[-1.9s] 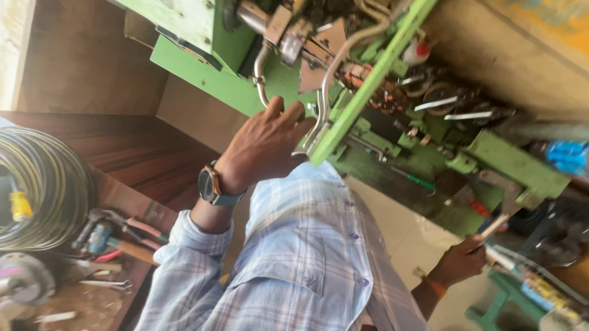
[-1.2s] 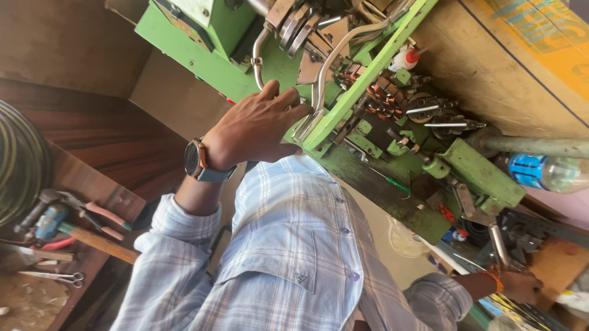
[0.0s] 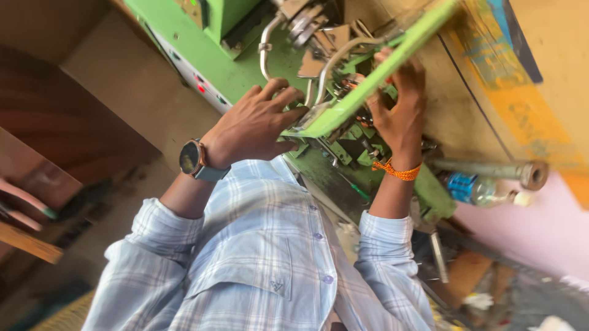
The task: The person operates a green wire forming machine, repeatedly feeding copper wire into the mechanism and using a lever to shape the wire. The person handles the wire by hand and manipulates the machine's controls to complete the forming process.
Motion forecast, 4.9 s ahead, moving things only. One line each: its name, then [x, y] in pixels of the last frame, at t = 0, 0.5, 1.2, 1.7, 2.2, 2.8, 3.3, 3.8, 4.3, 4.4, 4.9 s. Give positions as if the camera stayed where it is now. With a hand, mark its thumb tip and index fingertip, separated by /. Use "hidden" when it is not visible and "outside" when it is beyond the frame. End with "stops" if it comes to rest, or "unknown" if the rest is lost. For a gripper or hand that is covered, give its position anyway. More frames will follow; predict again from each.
steel lever handle: [439, 257] [439, 257] [439, 257] [439, 257] [439, 257] [439, 257] [404, 259] hidden hidden hidden hidden
copper-wound stator: [361, 96] [371, 94] [372, 94] [371, 95] [363, 84] [360, 84] [360, 84] [360, 84] [357, 77] [355, 81] [353, 82]
curved steel winding arm: [265, 46] [281, 63] [266, 54] [276, 72] [267, 58] [267, 58] [267, 58] [271, 61] [268, 62] [268, 62] [280, 38]
left hand: [295, 148]/[307, 110] [299, 133]/[310, 110] [244, 41]/[258, 49] [258, 74]/[287, 90] [220, 55]/[256, 65] [259, 44]/[299, 42] [257, 39]/[297, 42] [297, 128]/[298, 107] [284, 138]/[301, 112] [283, 130]/[302, 107] [310, 102]/[314, 65]
right hand: [364, 84]/[381, 62] [372, 101]/[397, 74] [367, 101]/[381, 86] [366, 102]/[379, 89] [361, 92]/[373, 76] [463, 225]/[465, 230] [399, 259]/[388, 266] [443, 168]/[448, 166] [349, 65]/[354, 61] [360, 59]/[354, 60] [366, 65]/[358, 63]

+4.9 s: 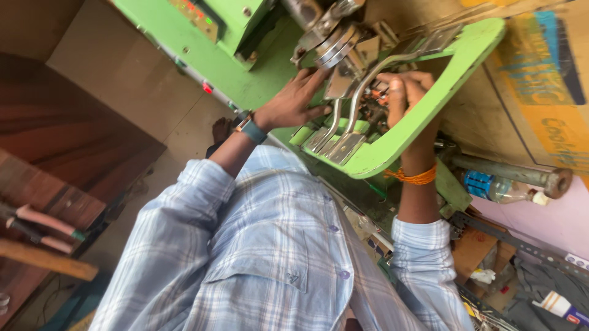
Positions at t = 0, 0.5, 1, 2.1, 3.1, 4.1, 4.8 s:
left hand: [329, 110]/[332, 70] [204, 110]/[201, 106] [193, 102]/[197, 93] [207, 114]/[229, 118] [247, 134]/[243, 140] [247, 146]/[238, 148] [246, 153]/[240, 148]
right hand: [396, 82]/[385, 77] [394, 77]/[384, 75] [396, 74]/[385, 70] [393, 77]/[381, 68] [422, 88]/[402, 86] [421, 86]/[406, 94] [424, 87]/[409, 93]

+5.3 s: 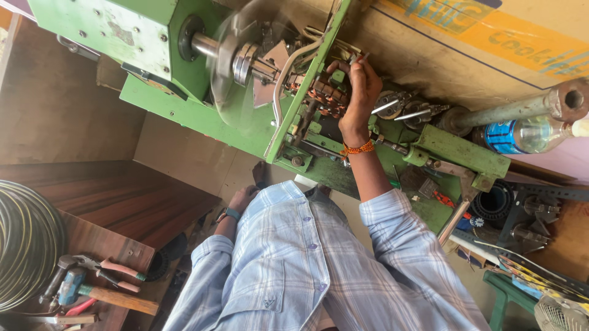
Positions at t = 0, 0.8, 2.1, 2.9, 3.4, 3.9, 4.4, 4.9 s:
copper-wound stator: [320, 94] [319, 94] [318, 94] [315, 87] [317, 88] [313, 88] [316, 86] [310, 87]
left hand: [264, 188]/[261, 185] [261, 185]/[259, 182] [267, 177]/[265, 173] [266, 177]/[265, 175] stops
right hand: [356, 63]/[346, 73] [354, 65]/[349, 79] [361, 83]/[363, 66] [359, 85]/[369, 69] [373, 72]/[366, 68] [351, 86]/[371, 64] [359, 82]/[372, 67] [351, 83]/[368, 67]

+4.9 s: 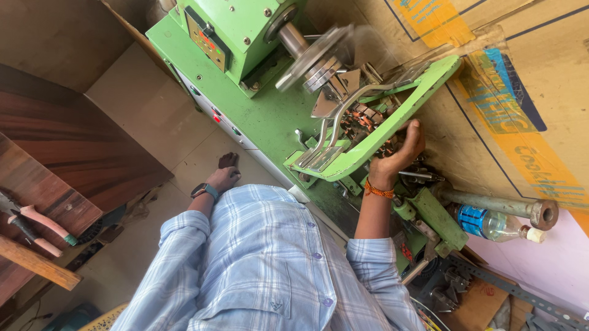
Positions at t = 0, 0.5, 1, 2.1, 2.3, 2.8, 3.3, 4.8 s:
copper-wound stator: [368, 121] [367, 121] [367, 122] [367, 121] [367, 121] [367, 121] [367, 121] [381, 136]
curved steel winding arm: [299, 70] [299, 70] [299, 70] [299, 70] [299, 70] [300, 66] [275, 98] [279, 98]
left hand: [242, 175]/[240, 172] [242, 180]/[239, 175] [237, 180]/[235, 175] [63, 59]/[77, 51] [98, 46]/[115, 38] [329, 119]/[327, 108] [298, 169]/[307, 150] [288, 137]/[295, 123]
right hand: [388, 130]/[415, 125] [382, 128]/[416, 124] [400, 130]/[409, 114] [501, 225]/[493, 218] [480, 282]/[469, 281] [403, 298]/[388, 291] [409, 303]/[399, 297] [381, 146]/[397, 124]

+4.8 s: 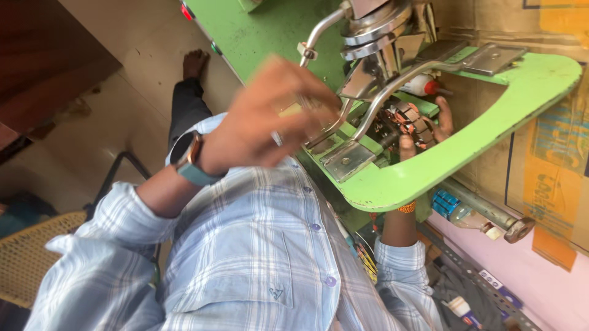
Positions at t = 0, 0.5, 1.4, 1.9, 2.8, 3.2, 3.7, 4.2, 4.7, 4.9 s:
steel lever handle: hidden hidden hidden hidden hidden [394, 262] [366, 242] hidden hidden hidden
copper-wound stator: [411, 125] [410, 124] [415, 119] [407, 113] [406, 105] stops
left hand: [304, 121]/[320, 106] [365, 100]/[374, 88] [362, 103]/[377, 59] [306, 49]/[332, 34] [318, 33]/[347, 36] [299, 23]/[332, 17] [296, 7]/[333, 20] [317, 6]/[336, 20] outside outside
right hand: [403, 132]/[429, 107] [405, 132]/[420, 110] [410, 118]/[434, 98] [407, 114]/[434, 95] [398, 112]/[429, 89] [441, 187]/[452, 171] [356, 248]/[350, 247] [419, 216]/[424, 212] [387, 105]/[412, 84] [385, 101]/[412, 85]

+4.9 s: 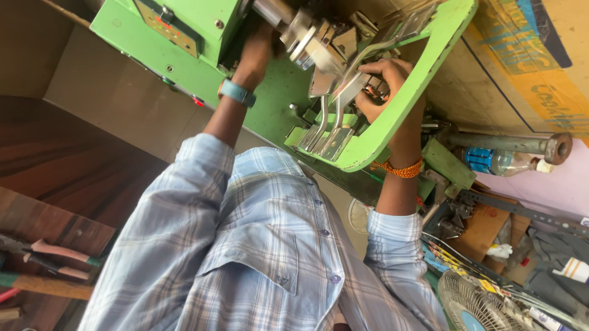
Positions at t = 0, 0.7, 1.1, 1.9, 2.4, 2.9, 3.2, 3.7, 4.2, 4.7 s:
left hand: [269, 15]/[276, 38] [123, 94]/[136, 82] [132, 85]/[139, 75] [222, 158]/[219, 154] [229, 160]/[227, 158] [232, 158]/[230, 154] [233, 158]/[231, 154] [235, 157]/[233, 154] [235, 161]/[234, 158] [237, 162]/[233, 159]
right hand: [356, 92]/[369, 70] [360, 91]/[371, 73] [358, 85]/[368, 67] [356, 83]/[368, 65] [357, 83]/[368, 64] [361, 94]/[376, 63] [374, 109]/[389, 72] [379, 111]/[388, 79] [378, 110]/[385, 82] [378, 93]/[381, 75]

